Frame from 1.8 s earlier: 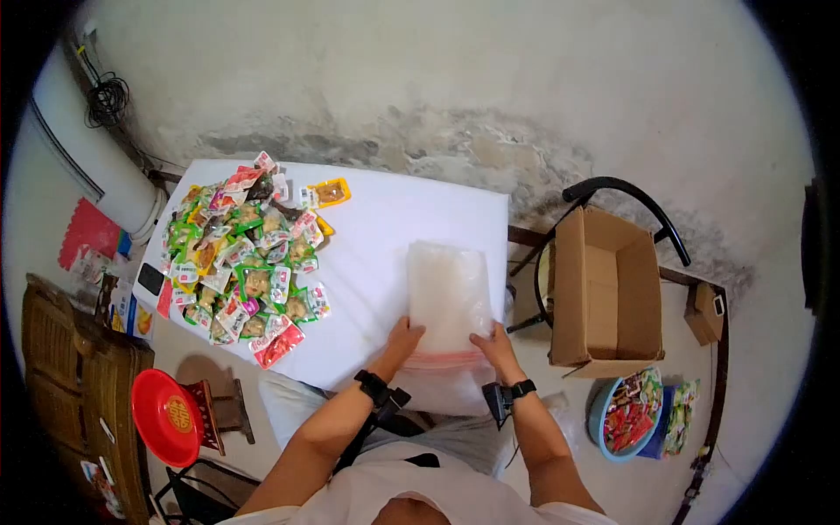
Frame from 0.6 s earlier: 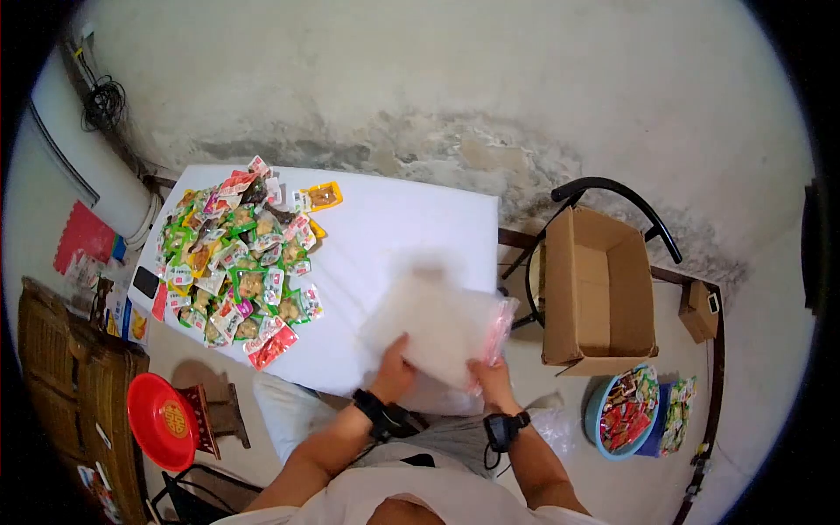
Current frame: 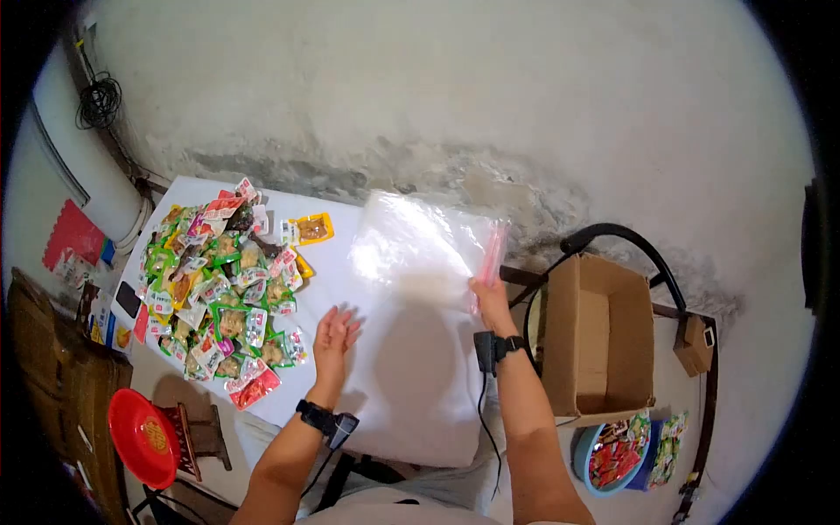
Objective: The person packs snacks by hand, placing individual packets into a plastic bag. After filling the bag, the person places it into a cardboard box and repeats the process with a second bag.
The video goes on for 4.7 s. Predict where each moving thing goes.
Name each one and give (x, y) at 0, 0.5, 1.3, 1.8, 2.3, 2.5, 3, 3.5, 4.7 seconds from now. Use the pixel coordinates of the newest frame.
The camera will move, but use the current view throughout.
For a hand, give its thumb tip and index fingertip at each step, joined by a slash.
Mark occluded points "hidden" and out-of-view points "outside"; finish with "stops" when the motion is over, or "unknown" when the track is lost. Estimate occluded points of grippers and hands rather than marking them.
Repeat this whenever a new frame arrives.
single clear zip bag: hidden hidden hidden hidden (436, 257) (439, 255) (442, 287) (405, 368) (395, 374)
left hand: (342, 320)/(337, 304) (372, 367)/(368, 346) stops
right hand: (469, 279)/(472, 267) (464, 277)/(472, 267) (461, 295)/(459, 291) (471, 275)/(484, 270) (474, 274)/(481, 278) (476, 270)/(483, 274) (448, 320)/(446, 324) (394, 397)/(384, 396) (385, 409)/(387, 406)

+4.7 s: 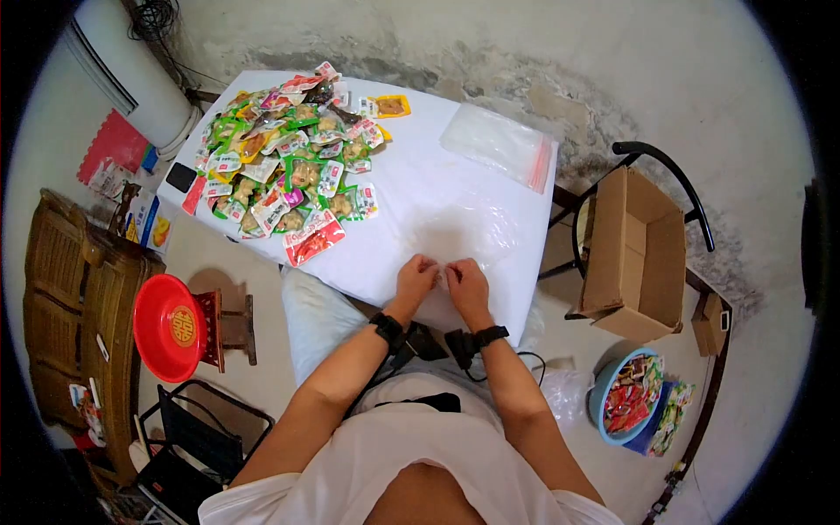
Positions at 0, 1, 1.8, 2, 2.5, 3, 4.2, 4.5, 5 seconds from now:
red snack packet: (314, 239) (314, 239) (314, 239) (314, 239) (319, 231) (343, 237) (422, 273) (440, 269) (446, 256)
left hand: (438, 264)/(435, 261) (471, 268)/(480, 240) (451, 282)/(454, 264) (409, 292)/(412, 280) (310, 244)/(307, 223) (336, 243)/(340, 240) (416, 273)/(416, 276) (436, 271)/(434, 270) (428, 282)/(432, 268)
right hand: (449, 266)/(451, 263) (453, 282)/(450, 274) (462, 275)/(463, 270) (458, 278)/(459, 273) (466, 270)/(465, 262) (466, 271)/(466, 264) (457, 271)/(458, 266) (451, 281)/(449, 271) (453, 286)/(453, 277)

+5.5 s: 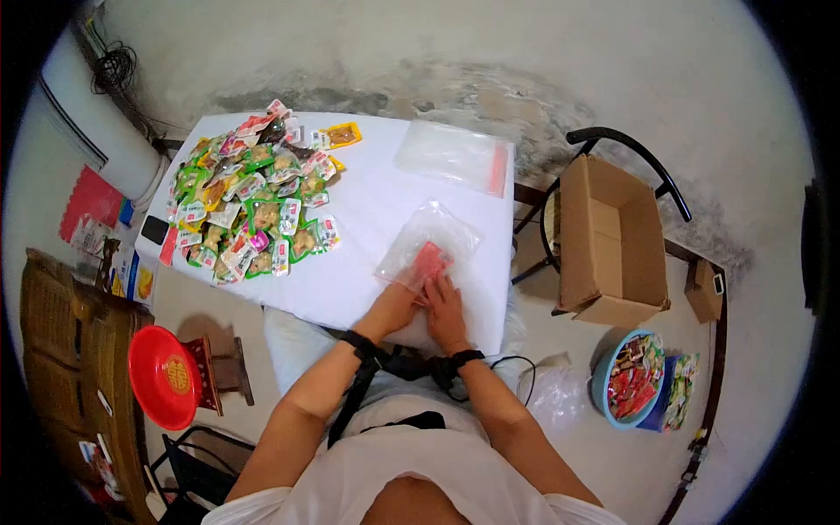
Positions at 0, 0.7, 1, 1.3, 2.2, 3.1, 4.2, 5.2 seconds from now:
red snack packet: (425, 265) (419, 273) (420, 268) (428, 264) (442, 255) (442, 248) stops
green snack packet with white label: (315, 238) (315, 238) (315, 238) (315, 238) (315, 238) (315, 238) (316, 245) (393, 328)
left hand: (421, 295)/(428, 272) (395, 309)/(397, 290) (395, 310)/(399, 289) (395, 310)/(399, 290) (407, 317)/(409, 295) (405, 317)/(409, 297) (336, 248)/(331, 228) (384, 344)/(396, 335)
right hand: (429, 301)/(426, 277) (402, 325)/(395, 311) (409, 307)/(404, 293) (407, 297)/(406, 294) (419, 296)/(419, 292) (425, 298)/(428, 289) (436, 307)/(438, 282) (413, 329)/(410, 313)

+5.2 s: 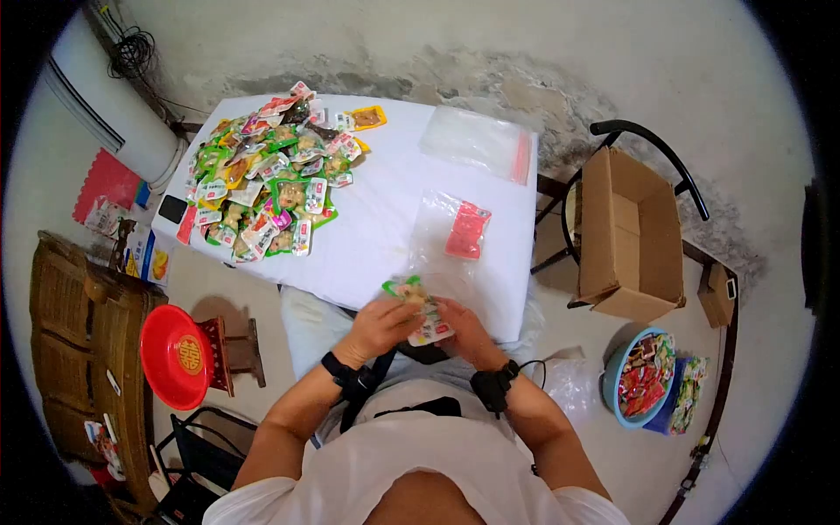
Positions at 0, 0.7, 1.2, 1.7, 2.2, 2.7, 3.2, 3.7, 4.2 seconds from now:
green snack packet with white label: (416, 308) (438, 305) (439, 280) (440, 264) (439, 251) (445, 223) (438, 222) stops
green snack packet with white label: (298, 196) (298, 196) (298, 196) (298, 196) (298, 196) (298, 196) (298, 196) (297, 195) (353, 241)
left hand: (406, 325)/(418, 315) (416, 269)/(413, 261) (418, 272)/(417, 267) (419, 275)/(418, 269) (419, 278)/(418, 274) (423, 283)/(422, 279) (412, 282)/(413, 276) (322, 206)/(320, 200) (355, 262)/(364, 254)
right hand: (436, 311)/(433, 295) (452, 308)/(452, 295) (449, 287)/(451, 271) (449, 279)/(450, 265) (444, 276)/(441, 272) (435, 259)/(435, 248) (434, 274)/(433, 263) (437, 292)/(430, 286) (437, 297)/(428, 293)

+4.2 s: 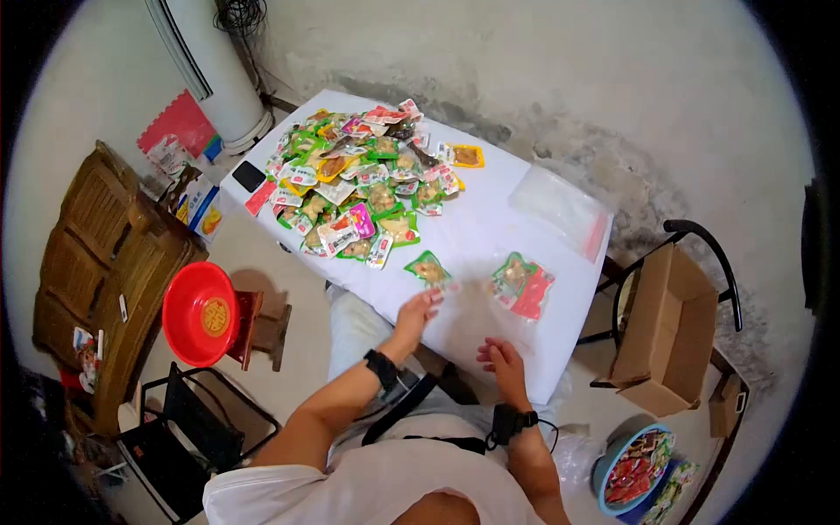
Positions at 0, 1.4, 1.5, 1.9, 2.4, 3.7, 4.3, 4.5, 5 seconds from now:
green snack packet with white label: (430, 272) (502, 360) (505, 352) (503, 321) (507, 296) (533, 290) stops
lime-green packet with pale snack: (398, 230) (398, 230) (398, 230) (398, 230) (398, 230) (398, 230) (397, 222) (400, 229) (442, 244)
left hand: (426, 292)/(435, 286) (490, 318)/(489, 314) (489, 317)/(490, 312) (491, 322)/(497, 316) (493, 329)/(499, 323) (483, 331)/(490, 320) (414, 237)/(414, 211) (412, 240)/(413, 219) (436, 244)/(438, 238)
right hand: (493, 346)/(485, 340) (509, 369)/(505, 369) (513, 361)/(509, 365) (504, 338)/(497, 345) (509, 310)/(502, 311) (501, 320)/(502, 310) (502, 351)/(492, 343) (499, 351)/(488, 345) (482, 353)/(472, 344)

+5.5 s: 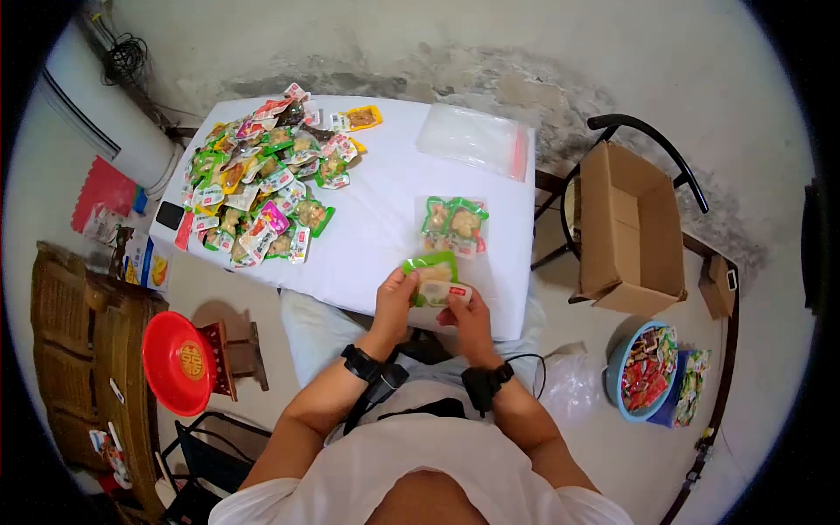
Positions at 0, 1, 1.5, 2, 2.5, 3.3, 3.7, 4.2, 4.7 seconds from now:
lime-green packet with pale snack: (436, 282) (440, 291) (444, 285) (473, 320) (470, 309) (439, 245) (440, 230) (428, 223) (430, 224)
left hand: (413, 269)/(423, 262) (422, 274)/(429, 277) (425, 272)/(435, 274) (436, 303)/(437, 275) (441, 281)/(440, 277) (442, 283)/(443, 279) (445, 289)/(448, 282) (445, 289)/(445, 282) (437, 287)/(438, 282)
right hand: (449, 293)/(448, 282) (455, 310)/(447, 307) (460, 309)/(454, 294) (496, 337)/(486, 326) (489, 328)/(479, 315) (448, 265)/(442, 254) (449, 257)/(453, 240) (440, 247)/(445, 228) (438, 256)/(445, 236)

